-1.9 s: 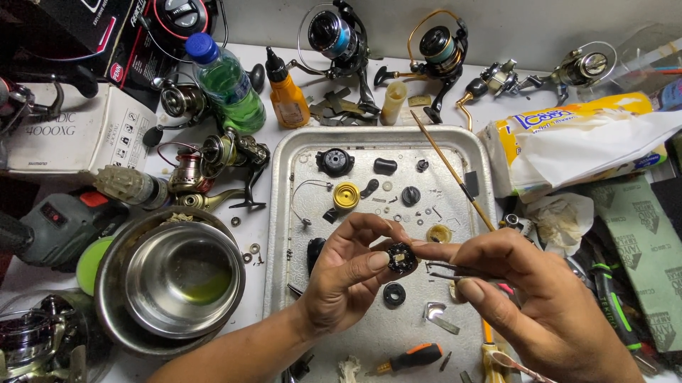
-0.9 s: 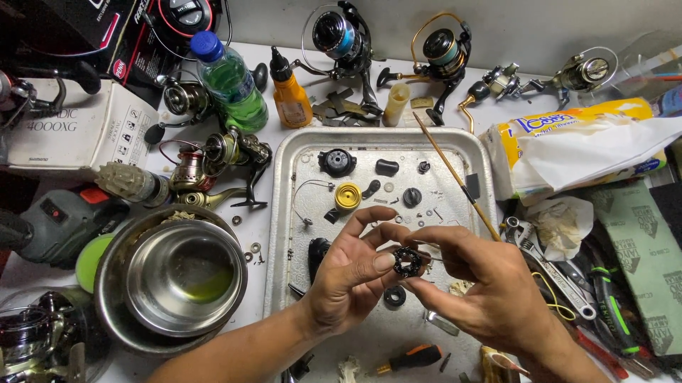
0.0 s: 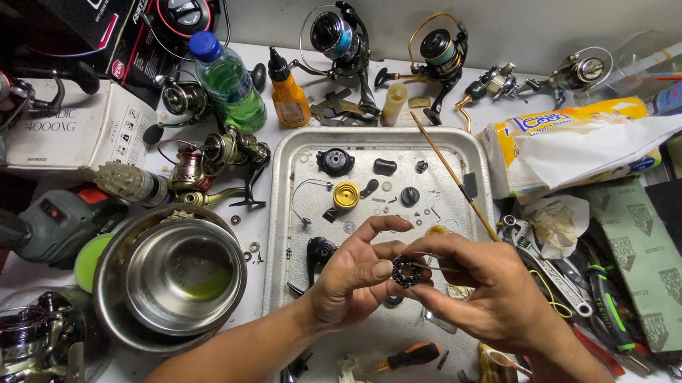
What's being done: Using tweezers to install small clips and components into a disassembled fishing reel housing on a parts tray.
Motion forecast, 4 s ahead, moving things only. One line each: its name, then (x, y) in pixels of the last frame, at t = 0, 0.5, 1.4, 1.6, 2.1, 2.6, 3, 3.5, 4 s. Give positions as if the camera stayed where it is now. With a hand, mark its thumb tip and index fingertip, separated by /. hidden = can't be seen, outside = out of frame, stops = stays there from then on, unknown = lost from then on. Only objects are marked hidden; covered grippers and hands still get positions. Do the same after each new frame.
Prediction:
metal tweezers: (437, 263) (469, 245) (439, 252) (441, 251) (438, 257) (430, 258) (468, 249) (467, 259) (452, 286)
left hand: (389, 268)/(405, 225) (387, 267)/(406, 232) (388, 271)/(407, 253) (389, 274)/(408, 253) (391, 275)/(406, 251) (394, 275)/(398, 253) stops
right hand: (408, 291)/(400, 254) (464, 263)/(469, 235) (416, 301)/(425, 238) (417, 294)/(427, 234) (408, 294)/(418, 233) (409, 286)/(411, 235) (468, 266)/(469, 241) (467, 275)/(457, 252) (456, 307)/(455, 278)

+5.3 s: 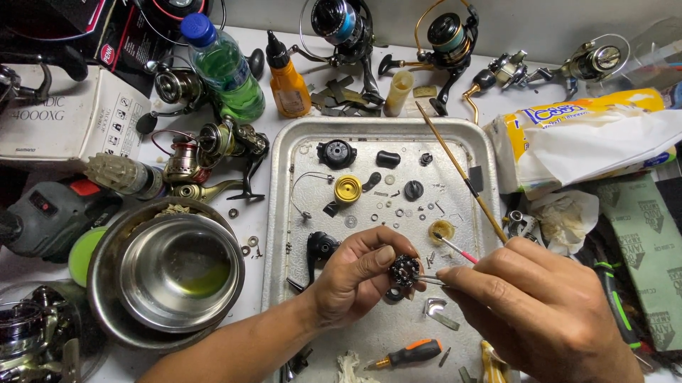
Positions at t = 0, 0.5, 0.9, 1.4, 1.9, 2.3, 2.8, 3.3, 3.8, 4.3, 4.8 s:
black round roller clutch housing: (405, 270) (405, 272) (405, 272) (406, 274) (406, 275) (390, 254) (368, 235) (353, 224) (354, 225) (358, 227) (365, 218)
metal tweezers: (439, 281) (439, 283) (439, 283) (439, 285) (438, 285) (488, 251) (425, 247) (446, 260) (359, 316) (355, 319) (451, 235)
left hand: (391, 253)/(410, 253) (391, 253)/(411, 254) (391, 254)/(413, 254) (393, 255)/(415, 256) (394, 255)/(415, 256) (376, 238)/(393, 238) (352, 223)/(373, 217) (336, 215)/(355, 205) (335, 218)/(355, 206) (339, 219)/(358, 209) (349, 216)/(367, 188)
right hand: (456, 290)/(449, 277) (454, 294)/(446, 279) (454, 293)/(445, 279) (450, 293)/(446, 283) (448, 296)/(442, 279) (489, 255)/(492, 242) (423, 256)/(423, 245) (441, 273)/(441, 257) (359, 326)/(363, 314) (354, 327)/(359, 319) (451, 237)/(451, 231)

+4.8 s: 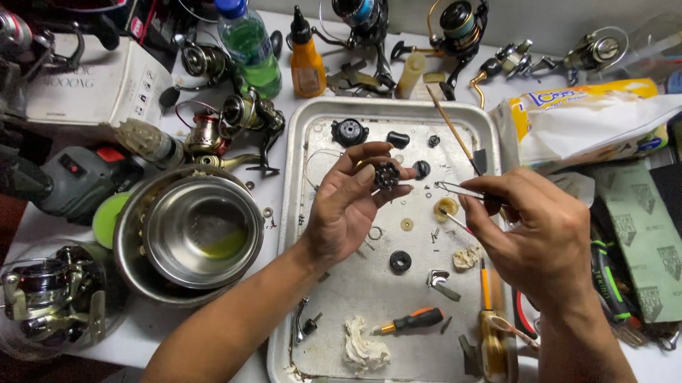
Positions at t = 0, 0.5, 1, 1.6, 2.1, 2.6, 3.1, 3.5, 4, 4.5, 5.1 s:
black round roller clutch housing: (385, 176) (414, 187) (414, 192) (411, 195) (409, 194) (408, 194) (414, 199) stops
metal tweezers: (467, 191) (460, 195) (470, 202) (468, 201) (466, 200) (465, 202) (459, 204) stops
left hand: (370, 172)/(386, 148) (403, 185)/(411, 162) (402, 186)/(408, 170) (397, 188)/(405, 171) (395, 187)/(405, 169) (394, 187)/(404, 168) (400, 190)/(415, 185) stops
right hand: (467, 193)/(466, 188) (450, 199)/(452, 195) (460, 208)/(464, 196) (461, 208)/(463, 193) (461, 207)/(462, 195) (460, 209)/(463, 197) (459, 211)/(460, 197) (450, 212)/(455, 198) stops

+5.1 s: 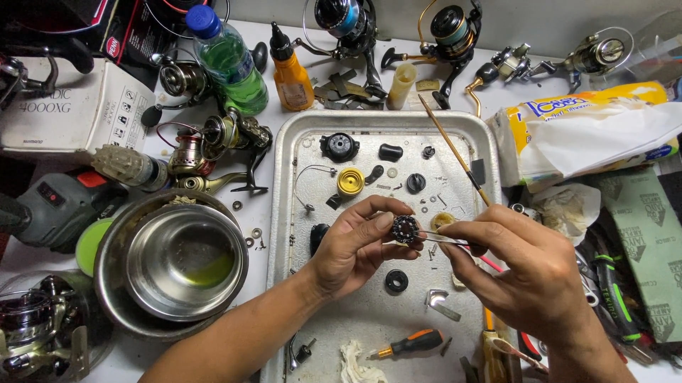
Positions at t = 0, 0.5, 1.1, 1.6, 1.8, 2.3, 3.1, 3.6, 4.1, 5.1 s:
black round roller clutch housing: (404, 230) (405, 230) (405, 231) (406, 232) (406, 232) (405, 233) (405, 232) (403, 235) (404, 234) (388, 222)
metal tweezers: (447, 239) (447, 240) (448, 240) (447, 239) (447, 238) (447, 238) (449, 246) (449, 249) (450, 249) (419, 265)
left hand: (391, 220)/(405, 214) (392, 221)/(408, 216) (391, 220)/(408, 215) (392, 223)/(407, 217) (391, 222)/(406, 216) (391, 224)/(406, 217) (388, 228)/(402, 217) (387, 229)/(402, 218) (388, 229)/(402, 218) (370, 212)/(392, 196)
right hand: (441, 246)/(446, 232) (441, 247)/(443, 235) (441, 248)/(443, 233) (443, 247)/(444, 229) (443, 246)/(446, 229) (442, 248)/(445, 228) (450, 253)/(450, 240) (450, 256)/(451, 243) (450, 257)/(451, 244) (426, 271)/(428, 263)

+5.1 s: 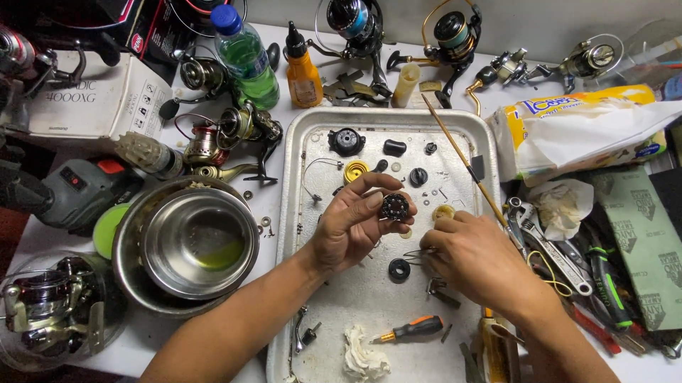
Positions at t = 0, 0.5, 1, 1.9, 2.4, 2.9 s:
black round roller clutch housing: (394, 207) (396, 210) (395, 213) (410, 225) (409, 220) (406, 220)
metal tweezers: (422, 254) (429, 260) (436, 266) stops
black ring cover: (399, 270) (400, 269) (444, 233) (437, 197) (437, 200) (452, 202)
left hand: (378, 197)/(398, 184) (382, 201)/(399, 184) (380, 205)/(399, 187) (394, 217)/(409, 210) (394, 212)/(409, 207) (395, 209)/(413, 198)
right hand: (429, 260)/(430, 252) (406, 280)/(411, 264) (444, 249)/(442, 223) (438, 215)/(437, 189) (440, 217)/(437, 193) (452, 217)/(443, 196)

